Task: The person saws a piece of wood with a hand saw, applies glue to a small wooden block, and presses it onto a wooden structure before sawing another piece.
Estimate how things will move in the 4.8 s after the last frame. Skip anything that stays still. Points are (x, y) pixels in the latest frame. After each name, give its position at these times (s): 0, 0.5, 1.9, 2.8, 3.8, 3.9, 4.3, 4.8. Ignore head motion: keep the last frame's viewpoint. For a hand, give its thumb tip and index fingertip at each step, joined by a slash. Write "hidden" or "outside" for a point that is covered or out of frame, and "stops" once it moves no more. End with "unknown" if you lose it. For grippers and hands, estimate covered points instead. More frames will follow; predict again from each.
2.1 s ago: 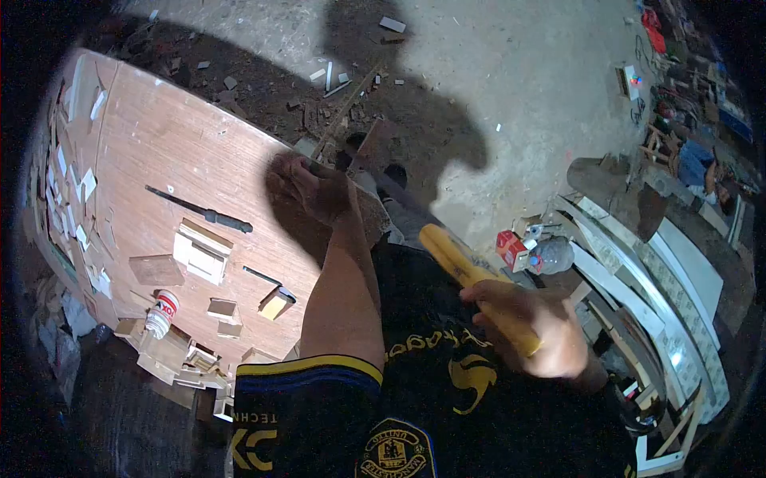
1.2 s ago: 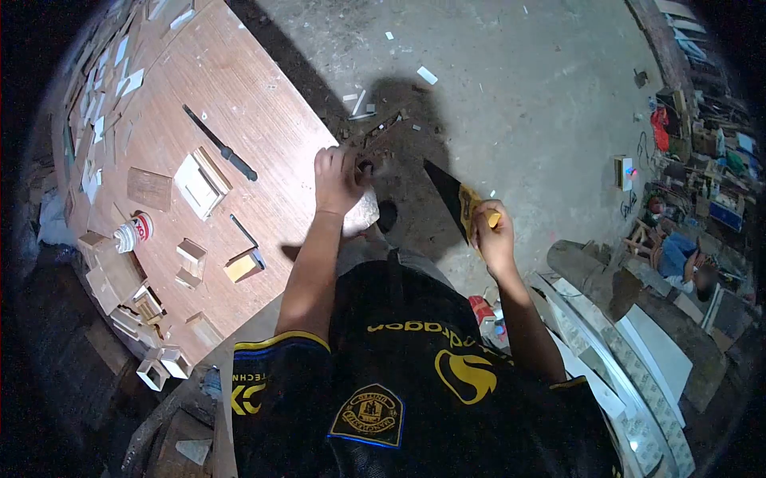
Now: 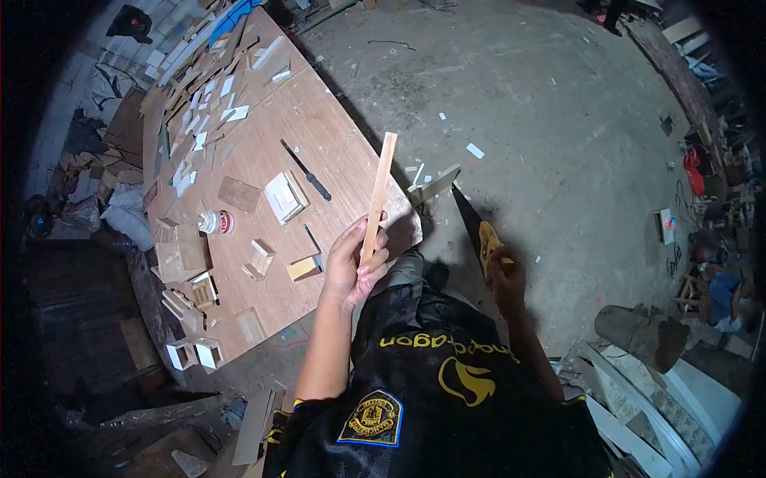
hand saw with yellow handle: (479, 231) (488, 233) (437, 203) (436, 189) (438, 160) (439, 161) (427, 153) (461, 175)
narrow wooden strip: (378, 197) (407, 192) (407, 187) (420, 189) (421, 189) (422, 190) (418, 190) (406, 195)
left hand: (359, 221)/(382, 217) (392, 213)/(390, 201) (397, 186)/(390, 177) (395, 185)/(387, 173) (397, 189)/(387, 172) (398, 192)/(386, 172) (394, 190)/(386, 172) (394, 186)/(388, 176)
right hand: (491, 258)/(494, 257) (501, 270)/(505, 253) (461, 259)/(457, 234) (453, 255)/(450, 225) (460, 227)/(454, 205) (460, 237)/(451, 216) (450, 233)/(442, 211) (477, 249)/(474, 237)

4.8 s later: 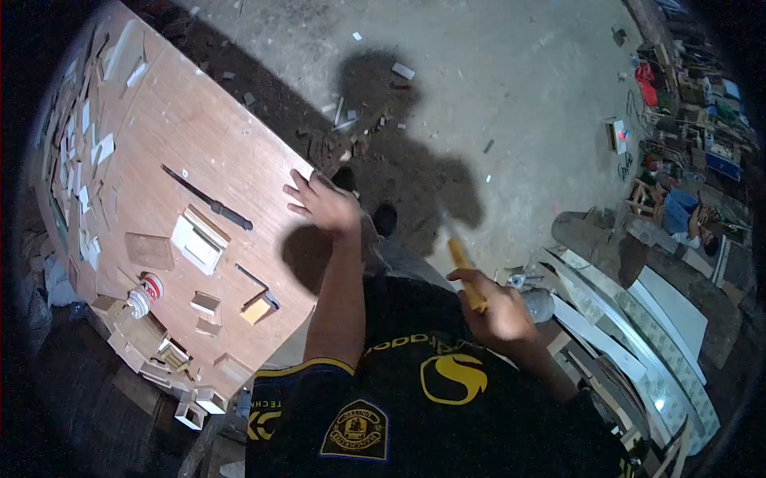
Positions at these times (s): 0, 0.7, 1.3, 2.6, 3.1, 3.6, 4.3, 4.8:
hand saw with yellow handle: (456, 247) (463, 260) (331, 220) (254, 209) stops
narrow wooden strip: (346, 195) (327, 214) hidden hidden hidden (593, 109) (547, 128) (579, 129)
short wooden strip offcut: (488, 146) (488, 146) (488, 146) (488, 146) (488, 146) (488, 146) (538, 129) (593, 151)
left hand: (327, 185)/(314, 174) (328, 221)/(314, 212) (324, 239)/(362, 237) (358, 148)/(354, 147) (606, 167)/(600, 167) (595, 111)/(591, 112) (548, 126)/(545, 129) (586, 127)/(574, 121)
right hand: (468, 296)/(461, 279) (488, 317)/(488, 299) (388, 328)/(375, 323) (529, 231)/(526, 224) (598, 188)/(590, 181) (570, 152)/(565, 150) (535, 126)/(536, 127) (591, 150)/(586, 143)

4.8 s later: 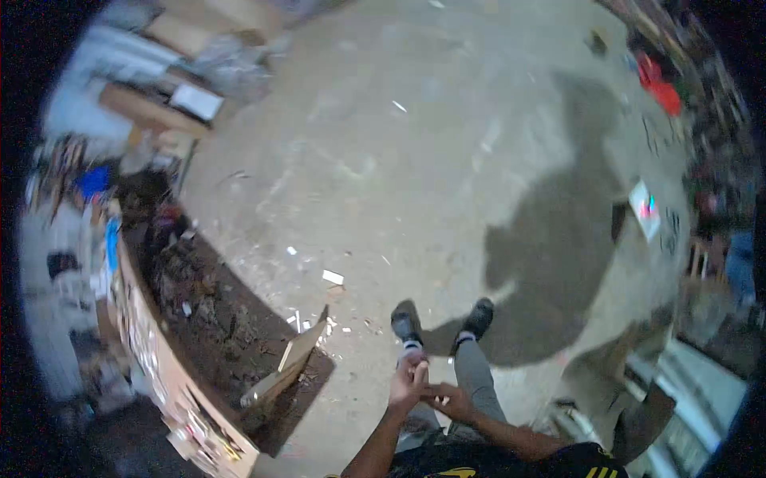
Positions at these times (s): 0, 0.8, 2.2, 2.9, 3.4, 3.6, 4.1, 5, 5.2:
narrow wooden strip: (413, 372) outside outside outside outside stops
short wooden strip offcut: (436, 398) outside hidden hidden hidden hidden hidden hidden hidden
sanding block: (228, 460) (228, 460) outside outside outside outside outside outside outside
left hand: (426, 365)/(417, 354) outside outside outside outside outside outside outside outside
right hand: (425, 401)/(421, 391) outside outside outside outside outside outside outside outside

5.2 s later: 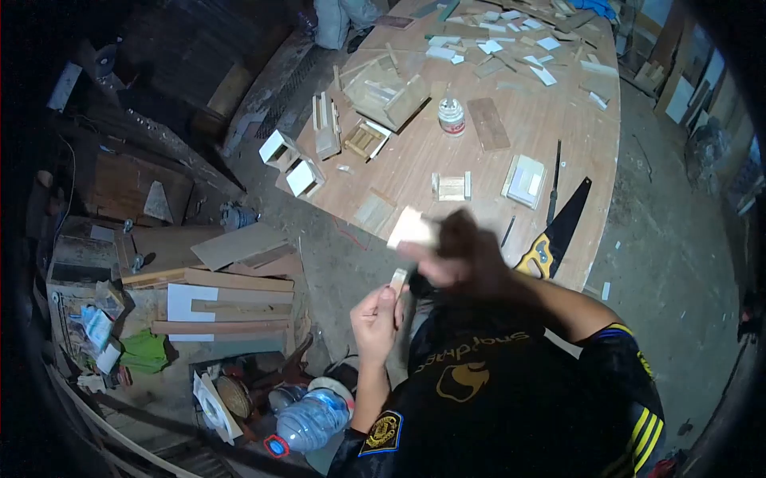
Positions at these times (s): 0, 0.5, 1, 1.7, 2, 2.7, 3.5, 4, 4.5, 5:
narrow wooden strip: (396, 284) (397, 304) (394, 288) (411, 263) (434, 273) (425, 285) (438, 277) (406, 273) (421, 263) (413, 267)
sanding block: (415, 233) (417, 239) (412, 233) (442, 235) (450, 233) (460, 231) (443, 230) (428, 248) (404, 300) (394, 313)
left hand: (385, 286)/(403, 301) (382, 300)/(403, 304) (373, 274)/(403, 276) (395, 265)/(388, 256) (435, 287)/(435, 277) (434, 287)/(434, 270) (432, 275)/(428, 260) (404, 273)/(402, 257) (400, 272)/(423, 272) (396, 266)/(425, 272)
right hand: (422, 282)/(414, 247) (433, 282)/(409, 258) (433, 269)/(413, 229) (460, 248)/(448, 221) (461, 246)/(450, 222) (464, 256)/(458, 220) (450, 263)/(446, 227) (436, 266)/(429, 237) (429, 294)/(414, 267) (422, 301)/(405, 279)

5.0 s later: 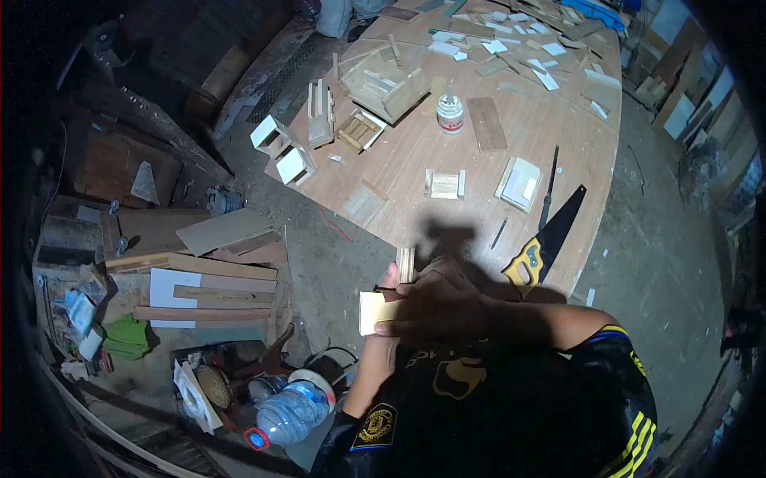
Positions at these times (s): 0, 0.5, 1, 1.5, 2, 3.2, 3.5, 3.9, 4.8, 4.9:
narrow wooden strip: (406, 266) (374, 267) (385, 279) (375, 260) (361, 236) (354, 212) (354, 216) stops
sanding block: (383, 312) (413, 231) (402, 256) (449, 224) (452, 222) (462, 227) stops
left hand: (388, 264)/(417, 272) (356, 253)/(381, 251) (372, 265)/(396, 243) (374, 265)/(376, 260) (359, 242)/(355, 233) (345, 207)/(349, 205) stops
right hand: (414, 303)/(397, 278) (432, 252)/(419, 225) (406, 291)/(391, 271) (446, 237)/(449, 217) (440, 227)/(442, 208) (362, 225)/(366, 217) (364, 226)/(369, 219) (366, 228)/(371, 224) stops

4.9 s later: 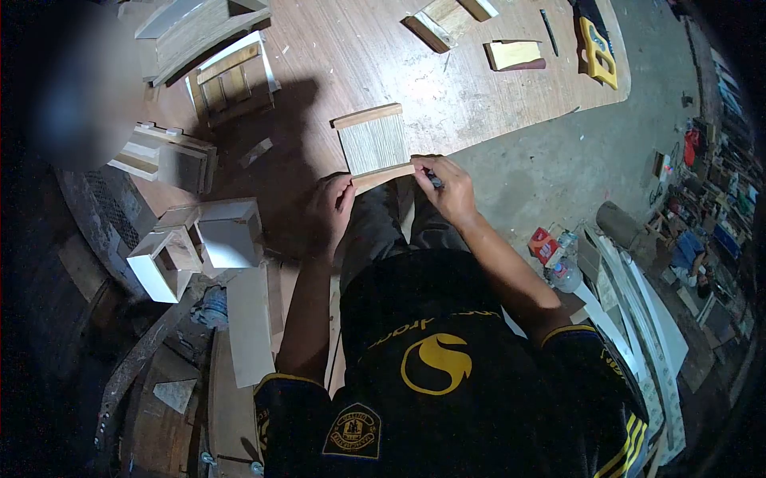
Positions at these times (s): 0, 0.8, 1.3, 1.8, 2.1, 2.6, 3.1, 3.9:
narrow wooden strip: (383, 177) (384, 176) (383, 176) (383, 175) (383, 178) (445, 285) (406, 344) (402, 261)
left hand: (352, 188)/(348, 178) (352, 186)/(347, 177) (351, 187)/(347, 181) (351, 187)/(346, 177) (353, 188)/(348, 179) (408, 289)/(400, 241) (340, 323)/(387, 294) (368, 262)/(412, 231)
right hand: (418, 171)/(419, 163) (418, 171)/(419, 163) (419, 171)/(420, 163) (419, 171)/(421, 162) (420, 175)/(421, 164) (456, 265)/(467, 246) (382, 366)/(410, 335) unknown

